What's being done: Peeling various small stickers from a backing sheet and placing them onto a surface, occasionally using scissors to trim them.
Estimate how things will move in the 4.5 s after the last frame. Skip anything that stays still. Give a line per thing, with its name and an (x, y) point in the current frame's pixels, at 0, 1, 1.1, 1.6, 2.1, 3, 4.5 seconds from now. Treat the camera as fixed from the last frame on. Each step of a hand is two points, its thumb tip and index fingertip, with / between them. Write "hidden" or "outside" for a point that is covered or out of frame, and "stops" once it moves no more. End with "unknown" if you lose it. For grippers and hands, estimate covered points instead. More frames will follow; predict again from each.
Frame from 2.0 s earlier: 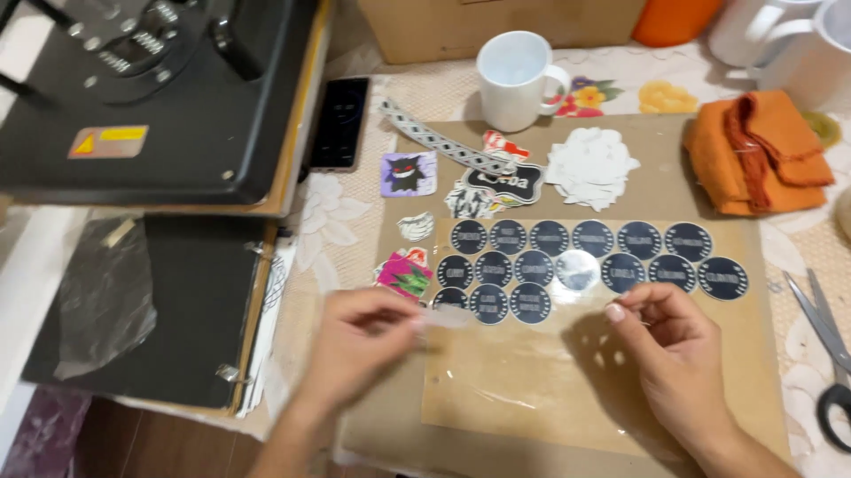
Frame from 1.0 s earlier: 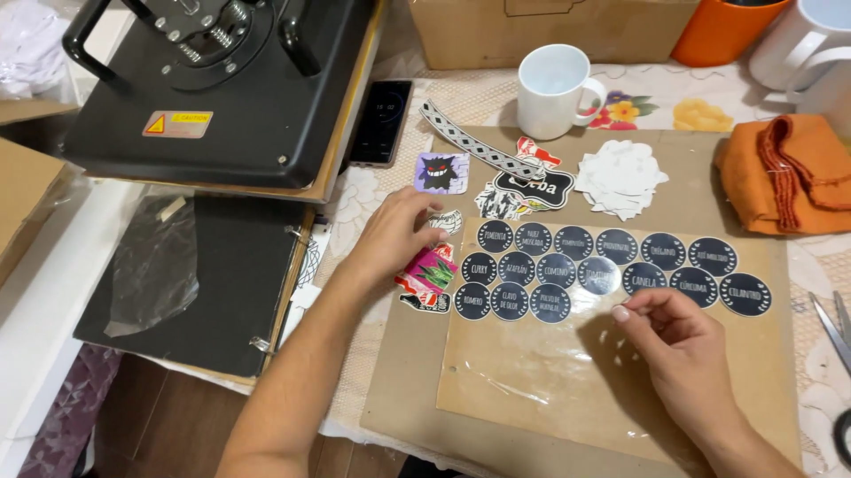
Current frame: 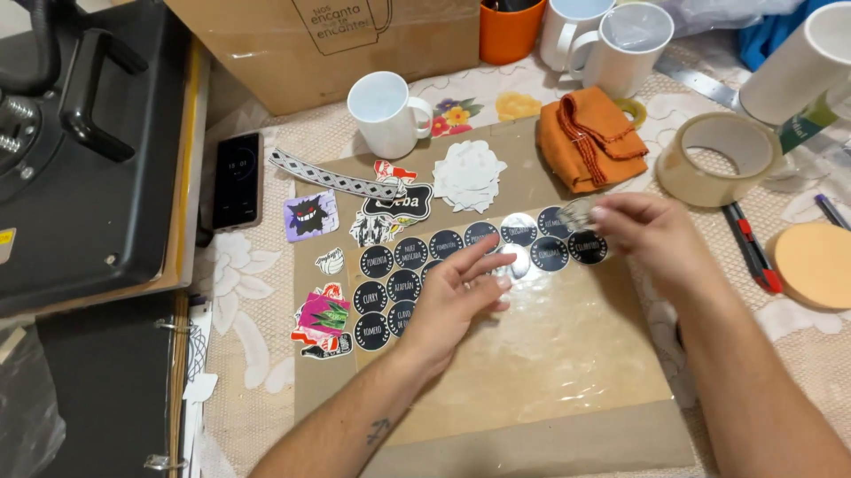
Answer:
volleyball sticker: (576, 214) (526, 321) (516, 327) (523, 322) stops
strip of clear tape: hidden hidden hidden hidden hidden (359, 109) (552, 261)
left hand: (505, 282)/(500, 244) (421, 310)/(429, 303) (413, 307)/(420, 298) (396, 292)/(400, 281) (394, 293)/(399, 281) (335, 135)/(347, 119) (536, 267)/(533, 256)
right hand: (583, 218)/(581, 209) (531, 310)/(529, 306) (512, 314)/(513, 307) (402, 116)/(417, 108) (412, 104)/(415, 97) (381, 118)/(380, 113) (620, 311)/(583, 269)

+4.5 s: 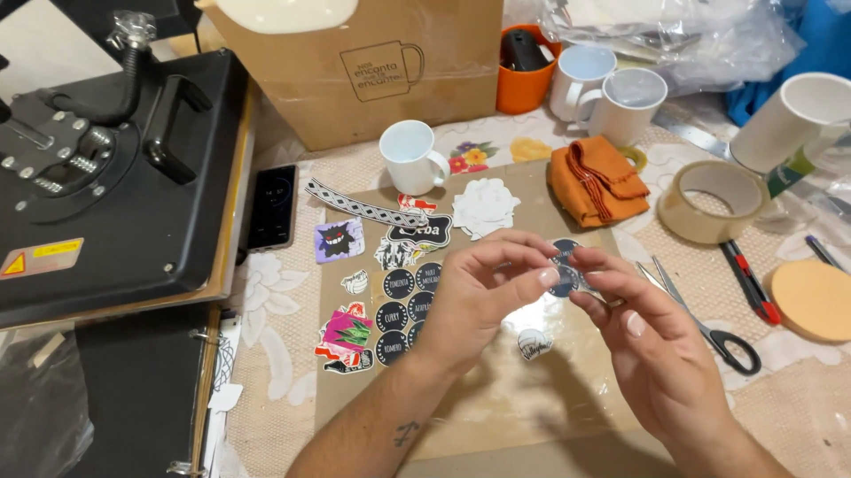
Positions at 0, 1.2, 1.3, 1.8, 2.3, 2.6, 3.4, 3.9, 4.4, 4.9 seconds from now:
black-handled scissors: (699, 325) (623, 399) (612, 392) (609, 390) (607, 366) (599, 368) (702, 328) stops
volleyball sticker: (533, 345) (533, 345) (533, 345) (533, 345) (533, 345) (533, 345) (532, 335) (500, 328) (506, 342) (507, 341)
strip of clear tape: (566, 275) (586, 323) (588, 328) (587, 323) (559, 302) (558, 308) hidden hidden hidden hidden
left hand: (552, 280)/(550, 270) (566, 319)/(576, 314) (571, 324)/(583, 319) (571, 318)/(577, 316) (558, 305)/(517, 194) (557, 304)/(536, 214) (343, 350)/(138, 301) (452, 314)/(421, 264) (492, 339)/(458, 278) (497, 343)/(462, 280)
right hand: (627, 319)/(594, 284) (598, 430)/(595, 433) (585, 438)/(584, 427) (554, 435)/(584, 411) (635, 356)/(625, 355) (604, 360)/(617, 354) (545, 370)/(522, 332) (518, 333)/(516, 331) (525, 339)/(517, 344) (517, 355)/(522, 356)

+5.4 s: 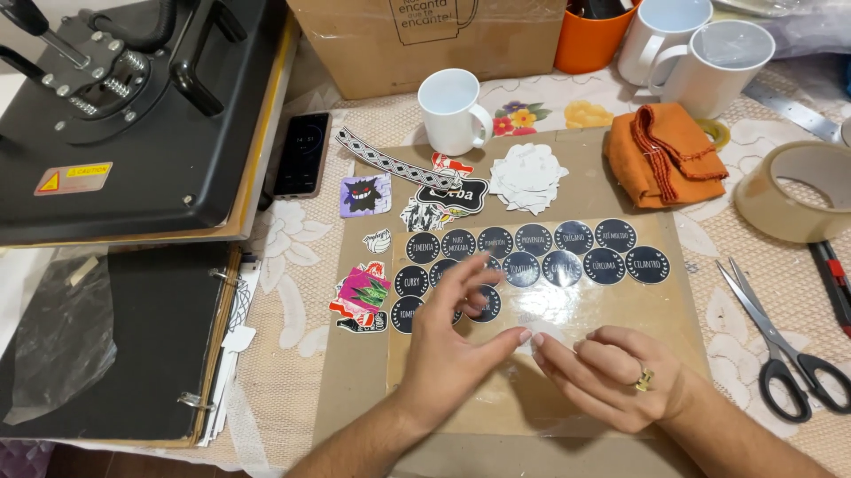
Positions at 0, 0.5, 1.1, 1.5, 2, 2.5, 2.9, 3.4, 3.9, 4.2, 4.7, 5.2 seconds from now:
black-handled scissors: (775, 345) (775, 345) (775, 345) (775, 345) (775, 345) (772, 343) (808, 353) (595, 453) (602, 451) (605, 440) (598, 419) (688, 395)
strip of clear tape: hidden hidden (535, 308) (537, 314) (538, 314) (518, 305) (519, 302) (556, 379) (564, 381) (540, 384) (540, 351) (316, 226)
left hand: (523, 330)/(490, 257) (506, 313)/(505, 287) (524, 323)/(528, 316) (525, 319)/(532, 304) (523, 315)/(520, 309) (505, 303)/(507, 296) (508, 307)/(511, 298) (541, 378)/(558, 369) (549, 380)/(563, 374) (528, 378)/(526, 363) (538, 352)/(510, 257) (314, 229)/(257, 203)
right hand: (544, 354)/(549, 351) (537, 363)/(551, 363) (563, 336)/(550, 298) (551, 314)/(552, 308) (553, 311)/(553, 306) (768, 369)/(776, 332) (797, 391)/(819, 337) outside outside/(584, 474) (561, 440)/(600, 434) (602, 408)/(623, 404) unknown

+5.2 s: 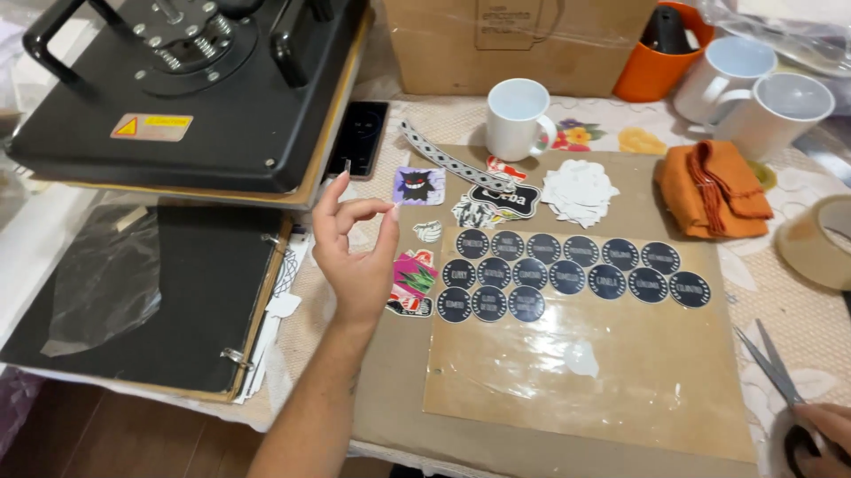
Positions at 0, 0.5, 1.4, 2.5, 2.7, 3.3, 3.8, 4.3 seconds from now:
black-handled scissors: (734, 412) (801, 397) stops
volleyball sticker: (427, 231) (427, 231) (571, 333) (601, 349) (604, 345) (614, 353) (625, 360) (610, 360)
strip of clear tape: (400, 207) (366, 206) (558, 342) hidden hidden hidden hidden hidden
left hand: (396, 210)/(351, 177) (362, 214)/(305, 191) (556, 343)/(512, 244) (596, 357)/(551, 249) (591, 348)/(526, 245) (605, 355)/(549, 249) (606, 359)/(572, 269) (590, 335)/(534, 236)

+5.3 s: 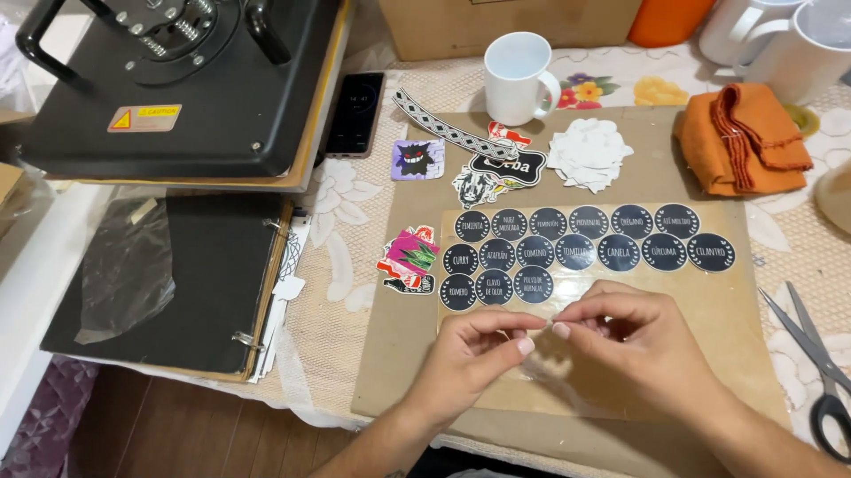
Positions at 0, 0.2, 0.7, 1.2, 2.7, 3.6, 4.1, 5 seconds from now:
pink plant sticker: (412, 252) (412, 252) (415, 254) hidden (544, 285) (623, 286) (712, 341) (738, 323)
stack of flower and red stickers: (403, 272) (403, 272) (411, 271) (378, 237) (515, 279) (571, 298) (568, 294) (589, 297)
left hand: (532, 342)/(544, 323) (507, 326)/(499, 280) (426, 278)/(404, 242) (360, 249)/(365, 233) (521, 285)/(540, 276) (550, 302)/(564, 295) (552, 309)/(550, 288) (571, 331)/(585, 294)
right hand: (558, 328)/(553, 328) (570, 312)/(568, 307) (574, 298)/(574, 291) (548, 312)/(547, 275) (532, 325)/(560, 279) (655, 315)/(704, 273) (745, 350)/(807, 304) (600, 343)/(632, 278)

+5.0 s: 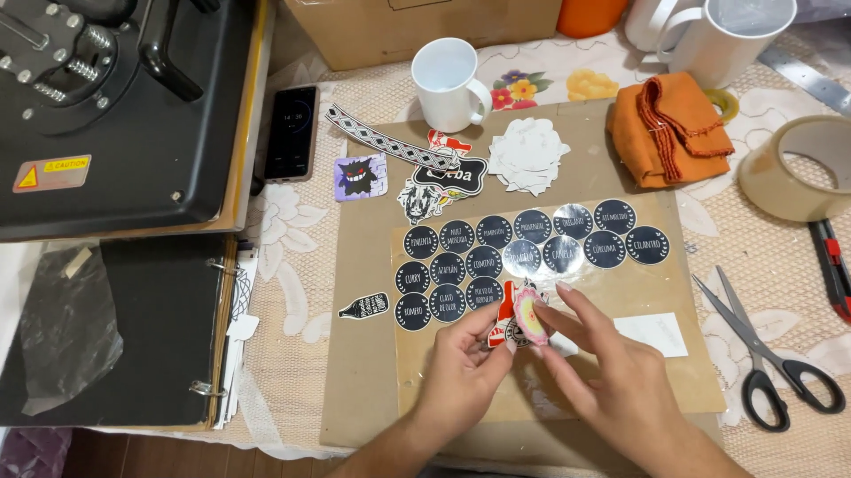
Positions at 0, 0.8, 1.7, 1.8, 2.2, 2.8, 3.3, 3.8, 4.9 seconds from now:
stack of flower and red stickers: (523, 317) (515, 314) (569, 299) (537, 306) (485, 344) stops
round black-and-white sticker: hidden hidden (501, 317) (474, 308) (477, 352) (493, 357) (496, 363) (518, 360) (595, 348)
left hand: (516, 344)/(527, 304) (520, 324)/(524, 295) (493, 318)/(485, 301) (468, 315)/(460, 298) (467, 373)/(462, 366) (469, 384)/(481, 380) (484, 387)/(487, 407) (499, 378)/(501, 381) (449, 342)/(448, 322)
right hand: (542, 353)/(564, 291) (548, 331)/(587, 279) (583, 320)/(633, 254) (548, 339)/(578, 287) (529, 351)/(527, 328) (520, 367)/(520, 370) (509, 365)/(518, 358) (543, 338)/(552, 372) (526, 304)/(527, 285)

